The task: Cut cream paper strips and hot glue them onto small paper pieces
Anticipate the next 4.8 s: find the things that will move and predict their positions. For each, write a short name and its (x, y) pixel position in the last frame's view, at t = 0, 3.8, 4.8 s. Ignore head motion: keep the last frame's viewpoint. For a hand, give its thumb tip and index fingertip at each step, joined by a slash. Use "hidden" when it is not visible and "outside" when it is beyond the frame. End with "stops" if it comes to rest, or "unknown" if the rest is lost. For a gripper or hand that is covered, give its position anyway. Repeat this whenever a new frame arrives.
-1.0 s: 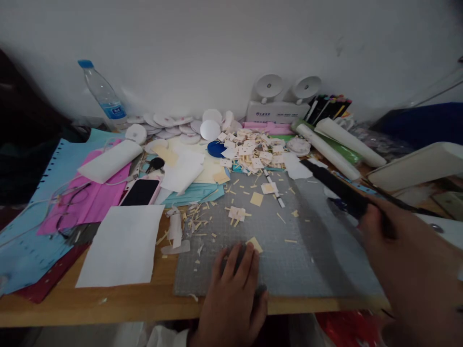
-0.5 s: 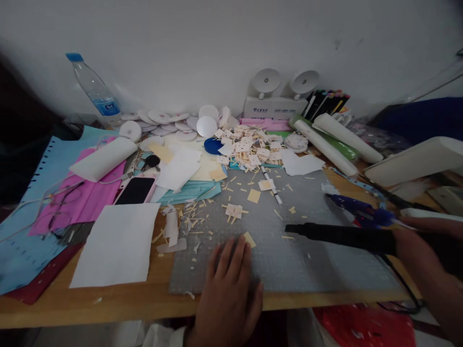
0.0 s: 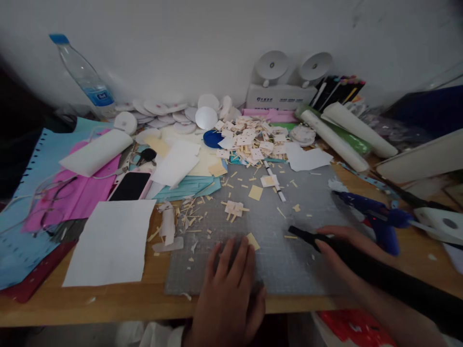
black utility knife: (365, 267) (289, 271) (290, 286)
right hand: (323, 242)/(324, 232) (286, 272)/(274, 251) unknown

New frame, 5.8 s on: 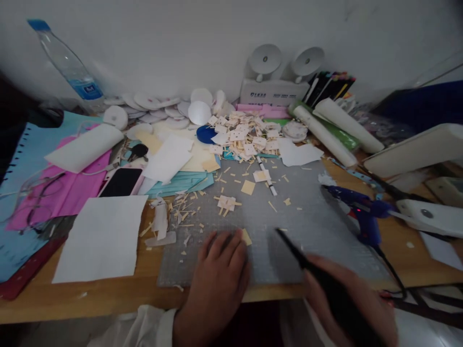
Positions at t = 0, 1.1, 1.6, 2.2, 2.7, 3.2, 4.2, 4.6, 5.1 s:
cream paper square: (246, 236) (224, 219) (228, 232) (230, 248) (227, 250) (225, 237) (216, 216) (203, 198) (192, 182)
thin cream paper strip: hidden hidden hidden hidden (229, 241) (239, 228) (248, 212) (242, 206) (234, 194)
left hand: (247, 261)/(251, 244) (220, 210)/(221, 206) (224, 229)/(222, 220) (227, 245)/(221, 233) (227, 244)/(219, 227) (223, 231)/(213, 219) (212, 210)/(202, 207) (195, 192)/(197, 182) (222, 209)/(222, 199)

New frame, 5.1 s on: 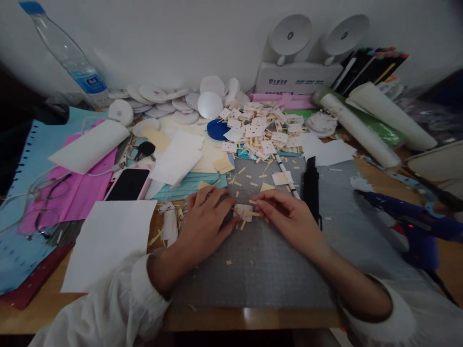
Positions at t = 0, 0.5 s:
white paper piece with cream strips: (244, 212) (245, 229)
thin cream paper strip: (253, 201) (260, 212)
left hand: (238, 218)/(237, 206) (239, 228)/(244, 213)
right hand: (257, 203)/(255, 202) (267, 209)/(267, 201)

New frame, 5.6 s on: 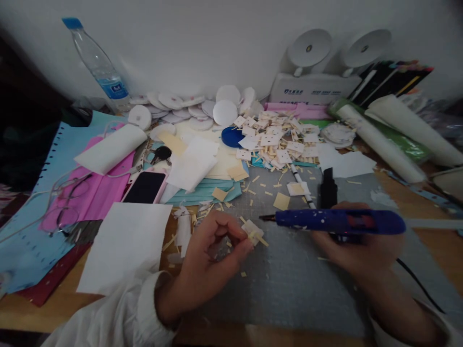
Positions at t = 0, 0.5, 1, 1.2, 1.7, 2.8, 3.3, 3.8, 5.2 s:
blue hot glue gun: (347, 223) (415, 212) (412, 216) stops
white paper piece with cream strips: (252, 231) (254, 240) (257, 240) (256, 240) (252, 240) (260, 254) (262, 262) stops
thin cream paper strip: hidden hidden hidden hidden (271, 263) (276, 253) (269, 256) stops
left hand: (247, 243)/(241, 239) (249, 236)/(239, 228) (254, 239)/(249, 233) (260, 246)/(241, 242) (270, 273)/(235, 254) (269, 261)/(258, 246) (271, 273)/(263, 252) (267, 272)/(261, 253) (266, 261)/(260, 261)
right hand: (309, 221)/(324, 215) (401, 219)/(410, 213) (413, 301)/(434, 307) (325, 287)/(318, 279) (268, 277)/(264, 273) (275, 250)/(287, 254) (267, 262)/(285, 260) (266, 258)/(287, 257) (273, 249)/(282, 256)

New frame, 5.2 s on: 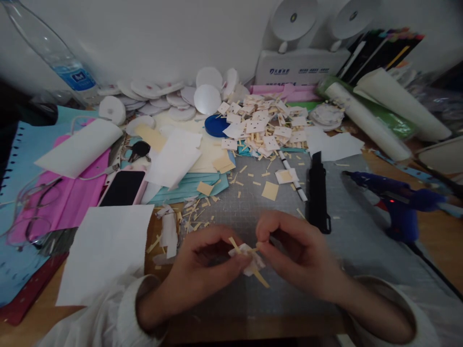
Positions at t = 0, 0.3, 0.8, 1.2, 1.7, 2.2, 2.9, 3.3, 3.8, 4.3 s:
white paper piece with cream strips: (247, 258) (245, 234) (251, 239) (250, 238) (249, 239) (250, 246) (251, 250) (252, 249) (250, 242) (247, 241)
left hand: (250, 257)/(244, 258) (246, 242)/(239, 237) (236, 234)/(239, 237) (237, 234)/(238, 244) (237, 236)/(240, 239) (239, 248)/(241, 251) (243, 250)/(238, 257) (241, 251)/(240, 256) (234, 235)/(236, 242) (232, 228)/(233, 257)
right hand: (256, 244)/(265, 251) (250, 244)/(256, 239) (253, 241)/(254, 237) (252, 240)/(253, 238) (253, 240)/(253, 238) (252, 247)/(255, 244) (252, 252)/(255, 247) (251, 255)/(253, 248) (248, 248)/(256, 246) (258, 242)/(256, 253)

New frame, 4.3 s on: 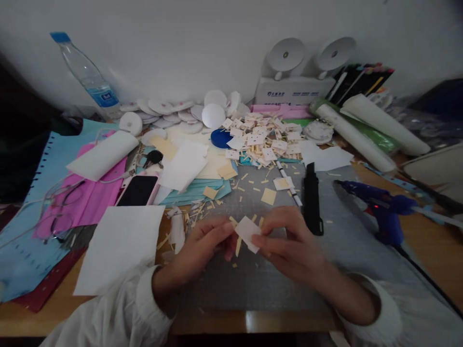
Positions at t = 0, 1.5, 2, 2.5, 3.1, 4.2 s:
blue hot glue gun: (379, 203) (379, 205) (345, 195) (298, 182) (282, 191) (268, 201)
white paper piece with cream strips: (248, 233) (236, 222) (232, 215) (243, 220) (257, 224) (254, 243)
left hand: (235, 222)/(236, 248) (232, 229)/(236, 246) (226, 220)/(230, 239) (236, 224)/(232, 239) (243, 225)/(239, 236) (247, 233)/(238, 237)
right hand: (257, 235)/(255, 242) (367, 215)/(375, 216) unknown

